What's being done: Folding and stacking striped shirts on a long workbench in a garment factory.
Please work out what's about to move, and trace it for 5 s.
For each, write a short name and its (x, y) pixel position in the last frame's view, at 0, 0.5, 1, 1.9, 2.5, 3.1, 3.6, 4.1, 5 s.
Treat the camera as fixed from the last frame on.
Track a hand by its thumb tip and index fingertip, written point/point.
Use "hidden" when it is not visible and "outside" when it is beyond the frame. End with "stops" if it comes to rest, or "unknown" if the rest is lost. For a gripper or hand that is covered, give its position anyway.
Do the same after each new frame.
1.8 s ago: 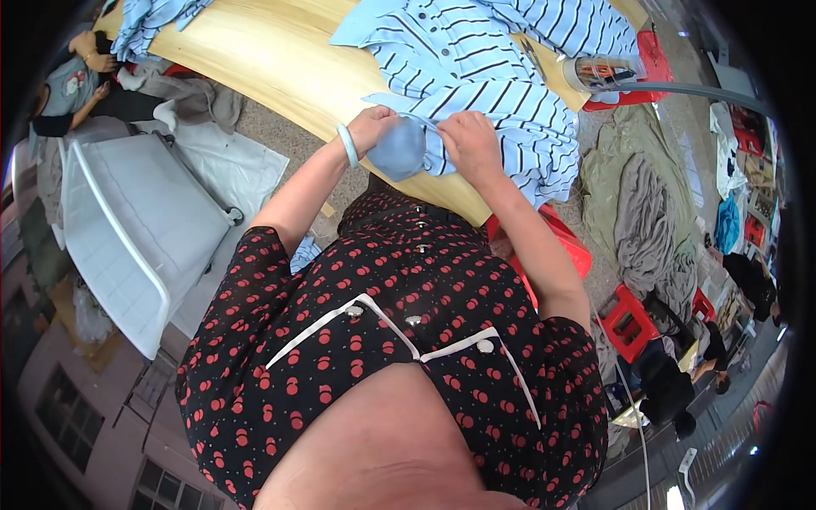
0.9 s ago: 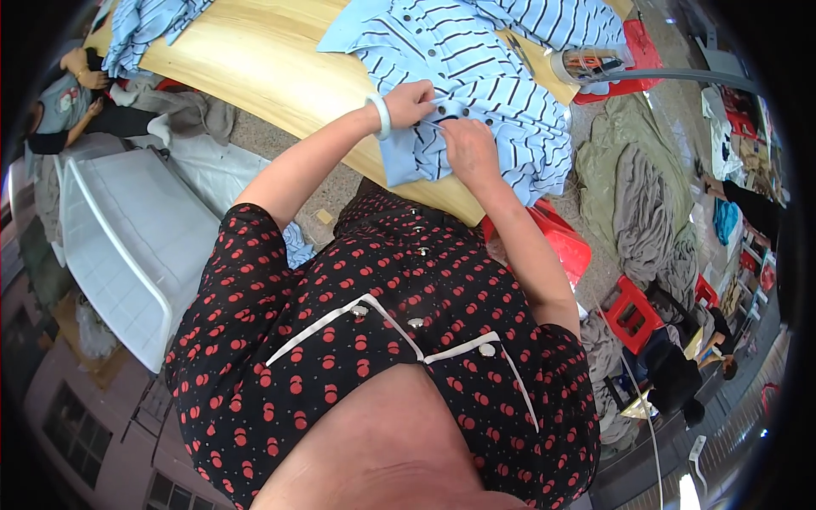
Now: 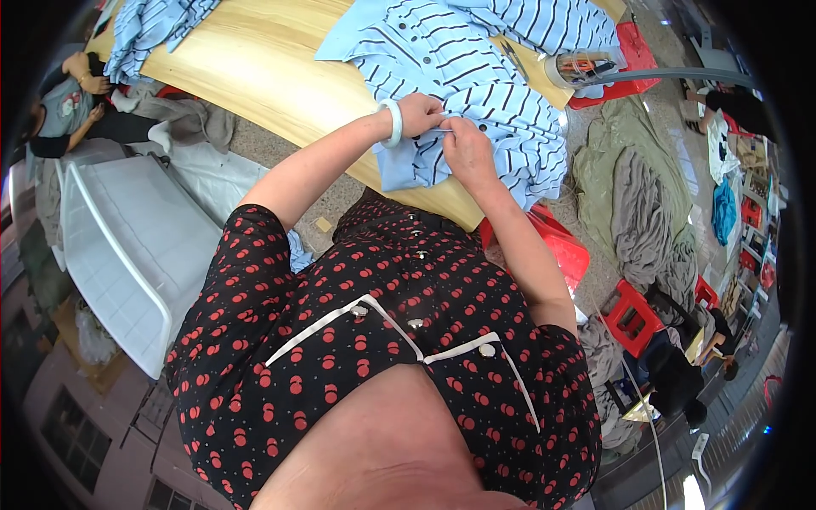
left hand: (443, 119)/(435, 121) (443, 126)/(436, 127) (441, 130)/(438, 127) (437, 127)/(435, 124) (463, 127)/(454, 116) (463, 124)/(454, 125) (466, 121)/(464, 115) (473, 128)/(465, 129) (462, 130)/(461, 124)
right hand: (452, 133)/(448, 127) (453, 134)/(453, 126) (454, 132)/(454, 131) (457, 135)/(458, 132) (466, 143)/(468, 138) (473, 139)/(471, 133) (475, 136)/(472, 128) (478, 134)/(479, 128) (476, 133)/(475, 133)

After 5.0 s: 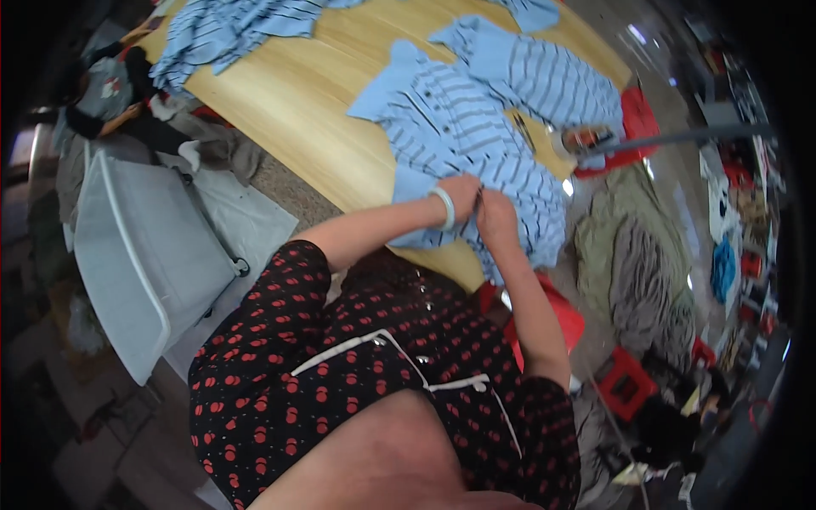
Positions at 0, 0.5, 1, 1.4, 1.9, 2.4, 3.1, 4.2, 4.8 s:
left hand: (472, 199)/(472, 193) (469, 191)/(470, 190) (467, 189)/(465, 184) (488, 200)/(494, 184) (498, 194)/(491, 187) (502, 193)/(492, 192) (495, 198)/(491, 195) (506, 192)/(500, 186) (507, 203)/(512, 198)
right hand: (484, 202)/(484, 203) (485, 201)/(482, 193) (495, 211)/(496, 206) (493, 211)/(495, 209) (507, 206)/(504, 198) (506, 202)/(509, 195) (506, 202)/(507, 200) (516, 213)/(517, 207) (523, 212)/(520, 205)

